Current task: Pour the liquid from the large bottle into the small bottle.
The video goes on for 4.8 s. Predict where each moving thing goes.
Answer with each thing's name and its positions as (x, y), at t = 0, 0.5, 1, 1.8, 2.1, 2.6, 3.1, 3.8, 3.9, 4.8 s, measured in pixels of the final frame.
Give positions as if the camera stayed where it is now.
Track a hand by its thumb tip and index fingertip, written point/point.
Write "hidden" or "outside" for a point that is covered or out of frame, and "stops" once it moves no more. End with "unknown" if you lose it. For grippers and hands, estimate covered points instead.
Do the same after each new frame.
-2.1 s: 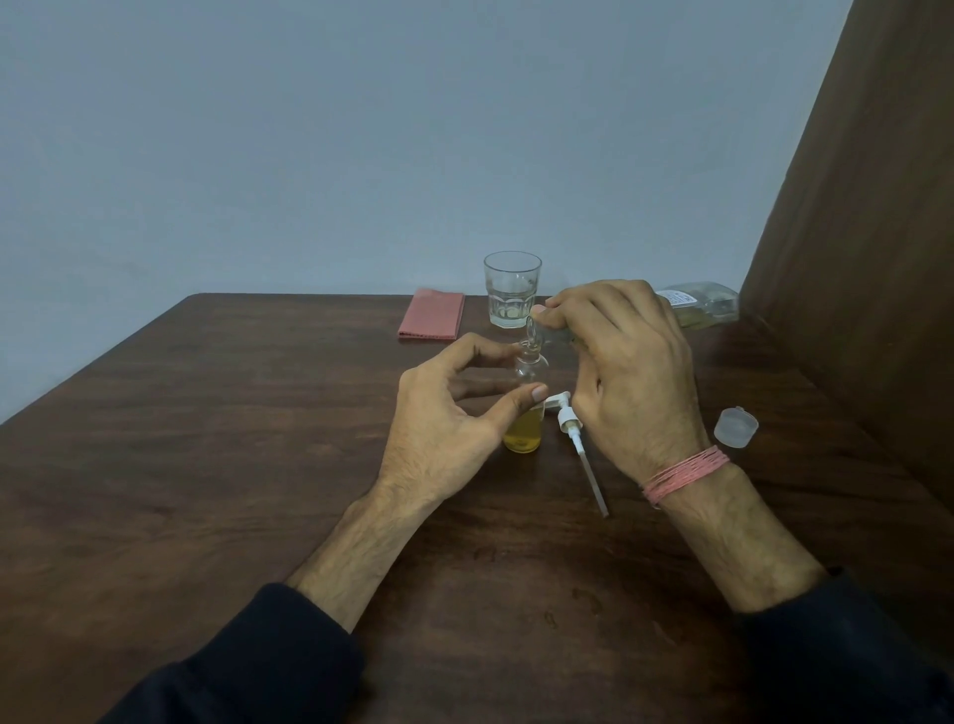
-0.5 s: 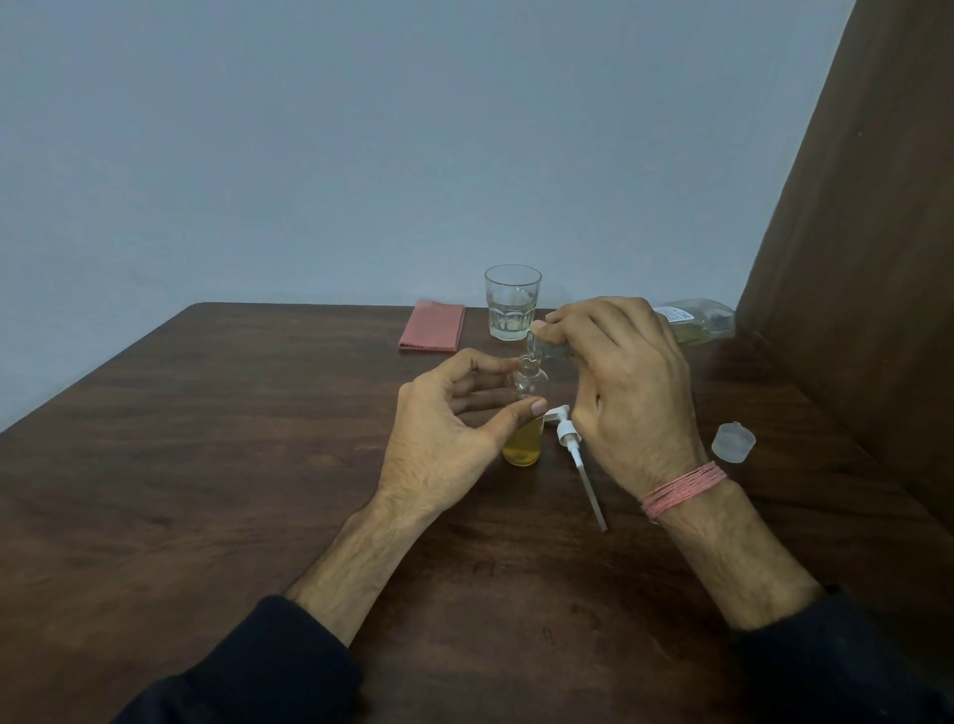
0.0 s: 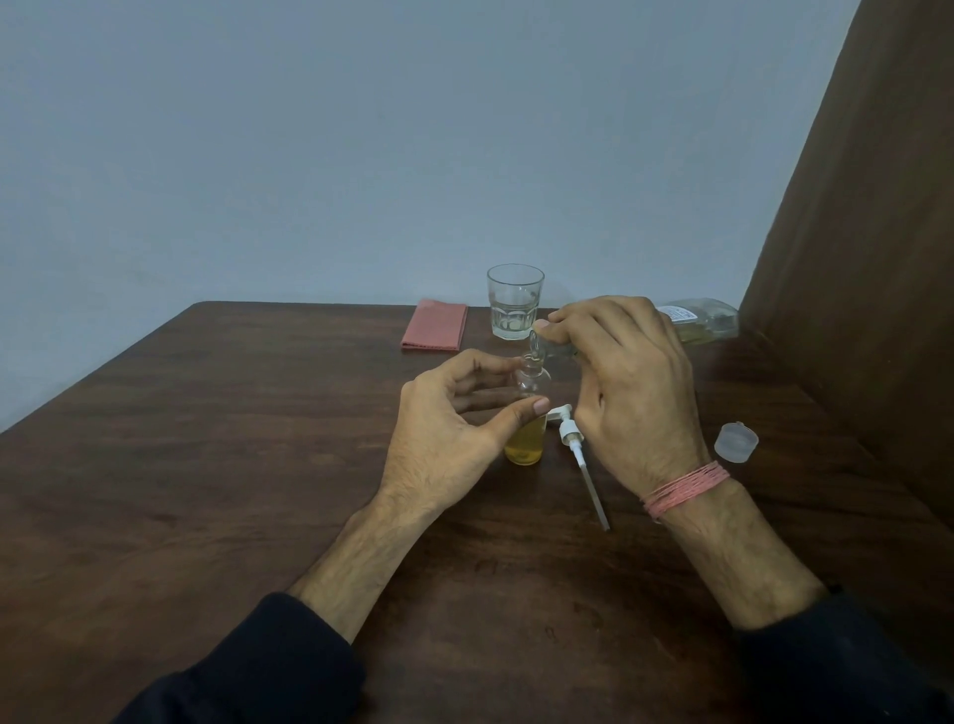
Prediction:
left hand: (544, 405)/(521, 366) (545, 410)/(520, 371) (547, 418)/(516, 379) (547, 427)/(517, 389) stops

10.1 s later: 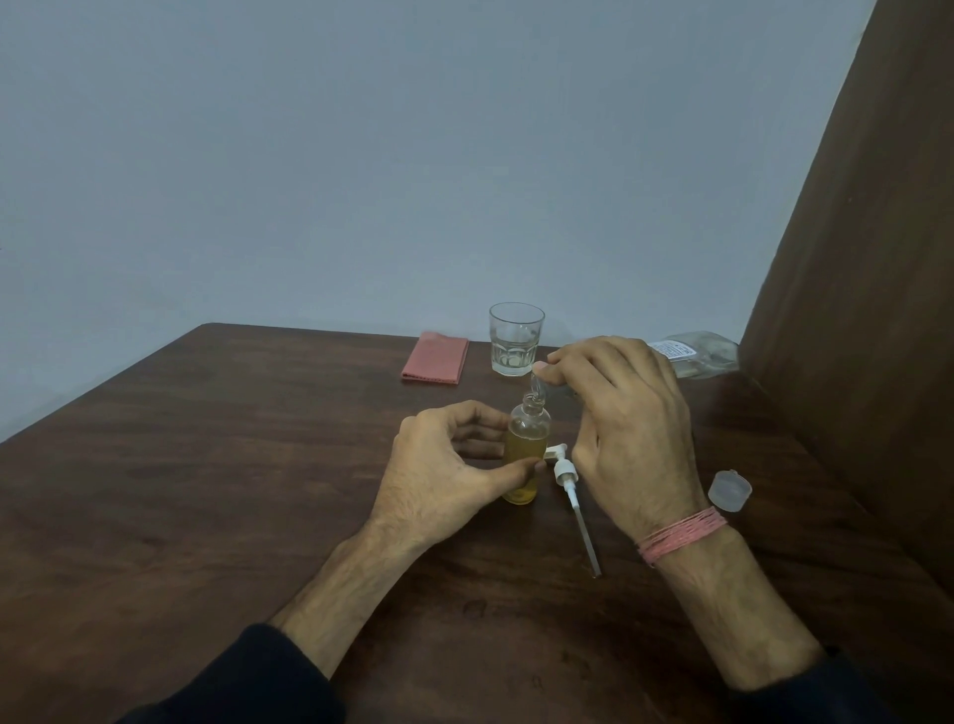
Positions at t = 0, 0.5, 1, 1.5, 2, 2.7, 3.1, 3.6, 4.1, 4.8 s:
large clear Listerine bottle: (654, 363) (656, 360) (655, 360) (657, 359) (656, 354) (655, 343) (652, 341) (648, 334) (640, 317) (624, 298)
right hand: (602, 415)/(554, 374) (603, 415)/(555, 374) (602, 412)/(554, 374) (608, 414)/(556, 375) (609, 415)/(553, 376) (606, 409)/(548, 378) (603, 403)/(549, 376) (605, 402)/(550, 377) (604, 389)/(547, 375) (581, 379)/(538, 374)

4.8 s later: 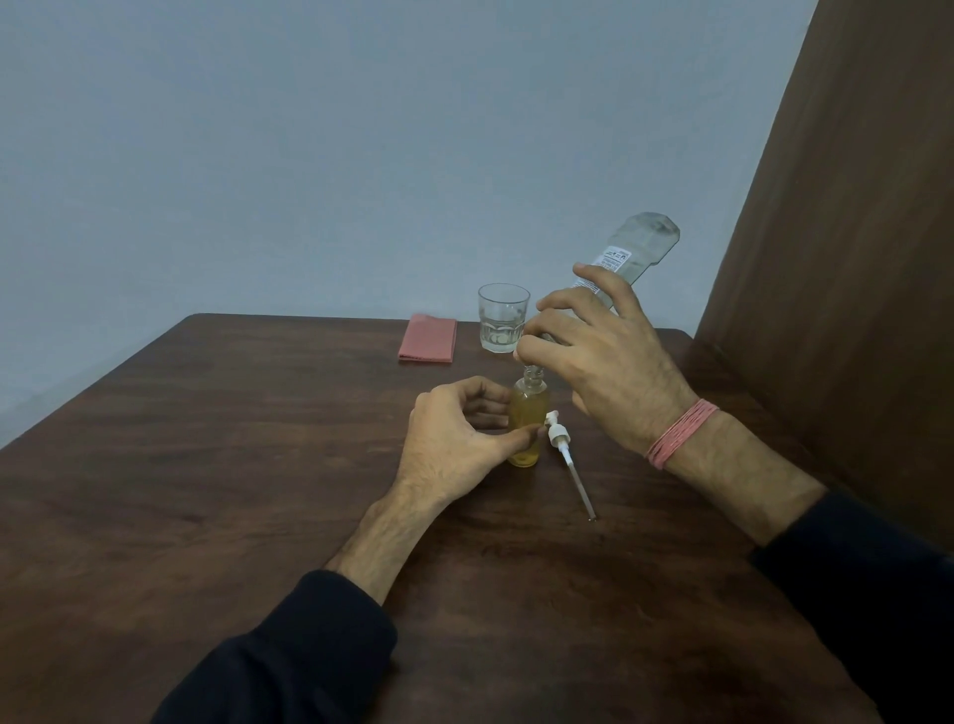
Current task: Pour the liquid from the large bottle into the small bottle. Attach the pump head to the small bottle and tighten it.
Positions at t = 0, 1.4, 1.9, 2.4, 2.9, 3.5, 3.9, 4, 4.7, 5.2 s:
large clear Listerine bottle: (608, 279) (633, 353) (634, 389) stops
white pump head with tube: (566, 455) (566, 455) (566, 455) (566, 455) (566, 455) (566, 455) (560, 449) (556, 446) (556, 281) (521, 264)
left hand: (544, 430)/(516, 405) (546, 431)/(518, 406) (541, 428)/(515, 392) (539, 428)/(509, 376) (540, 427)/(505, 366) (537, 428)/(516, 390) (531, 423)/(510, 386) stops
right hand: (574, 352)/(535, 349) (592, 370)/(599, 321) (640, 368)/(644, 316) (645, 375)/(646, 320) (660, 374)/(660, 321) (588, 383)/(603, 397) (533, 440)/(532, 417) (537, 440)/(533, 420) (548, 267)/(583, 201) (521, 254)/(514, 192)

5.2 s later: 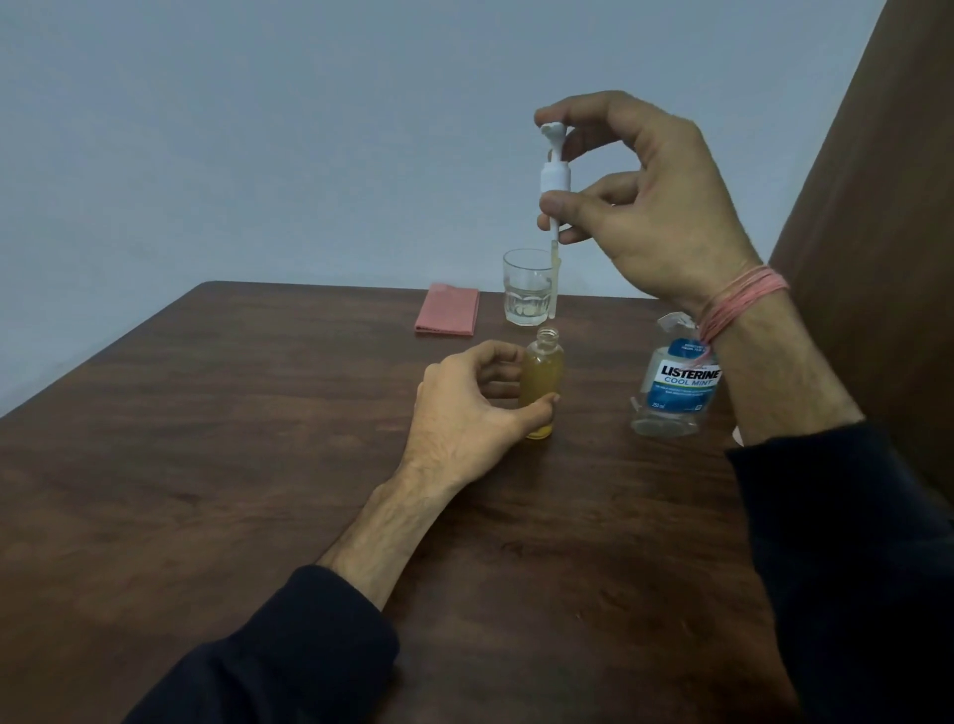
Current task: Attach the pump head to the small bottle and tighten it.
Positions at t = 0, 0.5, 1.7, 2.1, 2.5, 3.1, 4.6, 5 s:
white pump head with tube: (555, 215) (548, 246) (547, 341) (546, 341) (547, 339) (546, 342) (547, 346) (553, 346)
right hand: (554, 202)/(549, 123) (543, 238)/(532, 169) (547, 321)/(543, 285) (544, 335)/(544, 306) (533, 343)/(520, 279) (543, 348)/(532, 299) (547, 355)/(538, 328) (537, 356)/(551, 335)

